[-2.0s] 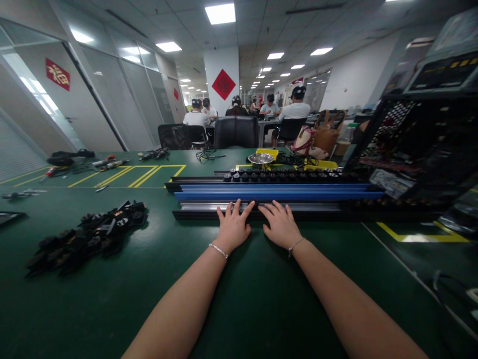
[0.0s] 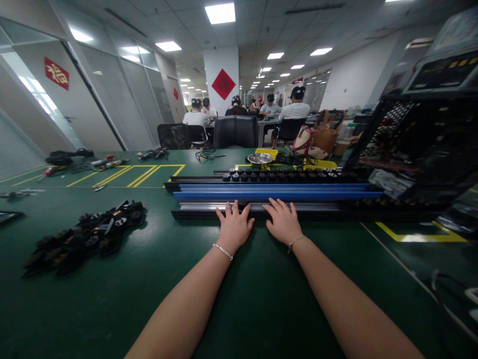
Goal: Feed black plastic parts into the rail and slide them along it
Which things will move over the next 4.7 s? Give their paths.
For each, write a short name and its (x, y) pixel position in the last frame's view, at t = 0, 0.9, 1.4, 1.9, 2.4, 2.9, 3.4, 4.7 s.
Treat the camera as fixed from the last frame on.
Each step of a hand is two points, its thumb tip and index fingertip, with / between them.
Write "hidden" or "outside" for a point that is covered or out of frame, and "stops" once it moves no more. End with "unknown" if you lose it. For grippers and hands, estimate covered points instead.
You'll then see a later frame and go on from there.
small black plastic part: (243, 203) (240, 203) (236, 203) (233, 203) (229, 203) (225, 203) (224, 202) (215, 203)
left hand: (254, 220)/(250, 206) (251, 216)/(246, 204) (251, 217)/(244, 202) (246, 214)/(240, 202) unknown

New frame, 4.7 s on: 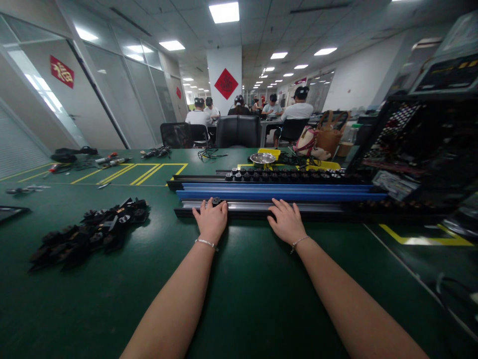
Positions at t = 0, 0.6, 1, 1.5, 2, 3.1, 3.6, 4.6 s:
small black plastic part: (217, 201) (214, 202) (214, 202) (215, 201) (211, 201) (202, 201) (198, 201) (190, 200)
left hand: (225, 205)/(225, 203) (222, 204)/(222, 203) (222, 205)/(222, 203) (222, 205)/(222, 203) (219, 204)/(220, 203) (210, 203)/(211, 203) (205, 202)/(205, 202) (196, 201)/(198, 201)

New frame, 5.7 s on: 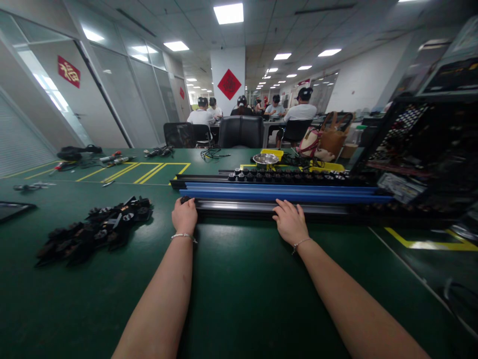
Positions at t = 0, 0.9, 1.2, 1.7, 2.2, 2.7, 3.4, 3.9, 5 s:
small black plastic part: (184, 200) (120, 203) (120, 215) (119, 249) stops
left hand: (191, 201)/(194, 200) (134, 202)/(126, 204) (136, 211)/(128, 212) (191, 200)/(185, 191) (238, 210)/(236, 203) (237, 212)/(236, 208) stops
right hand: (276, 215)/(272, 213) (289, 207)/(287, 202) (337, 209)/(352, 199) (338, 210)/(346, 206) (337, 211)/(344, 206) (343, 212)/(348, 207) (341, 211)/(344, 206) (339, 212)/(354, 201) (336, 209)/(341, 205)

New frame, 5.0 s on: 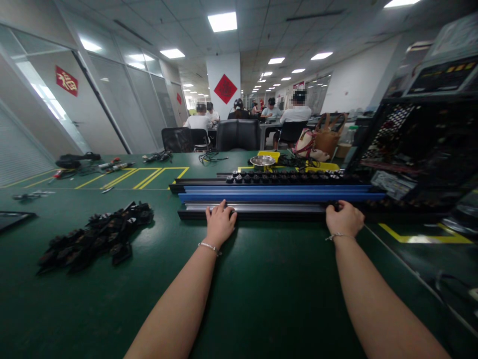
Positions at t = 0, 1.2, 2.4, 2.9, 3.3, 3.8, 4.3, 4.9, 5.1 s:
small black plastic part: (336, 206) (329, 206) (319, 206) (310, 206) (305, 206) (296, 206) (289, 206) (286, 206) (285, 206)
right hand: (331, 207)/(336, 203) (323, 206)/(331, 201) (312, 206)/(319, 201) (307, 205)/(309, 203) (302, 206)/(304, 203) (296, 208)/(297, 204) (295, 209)/(293, 203) (293, 210)/(291, 207) (292, 210)/(289, 209)

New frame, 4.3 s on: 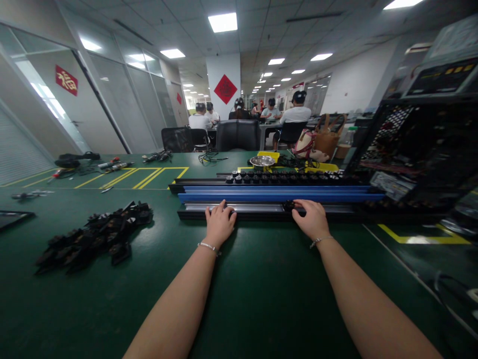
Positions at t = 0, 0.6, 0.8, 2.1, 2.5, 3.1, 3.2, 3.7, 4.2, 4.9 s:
small black plastic part: (288, 206) (286, 206) (284, 206) (276, 207) (274, 206) (272, 206) (272, 206) (267, 207) stops
right hand: (294, 209)/(292, 203) (293, 210)/(290, 207) (291, 211)/(288, 209) (285, 214)/(280, 210) (283, 215)/(278, 209) (280, 217)/(276, 209) (280, 217)/(276, 209) (276, 220)/(272, 209) unknown

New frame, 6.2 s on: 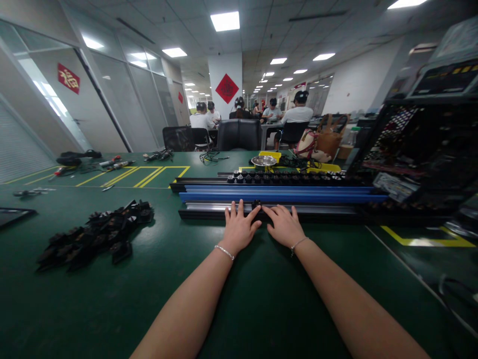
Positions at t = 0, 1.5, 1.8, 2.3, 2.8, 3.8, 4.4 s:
small black plastic part: (257, 204) (244, 205) (242, 205) (235, 205) (232, 205) (222, 205) (217, 204)
left hand: (260, 222)/(259, 206) (258, 219)/(250, 205) (255, 217)/(248, 205) (250, 215)/(242, 205) (244, 212)/(239, 205) (232, 208)/(229, 204) (226, 207)/(225, 205)

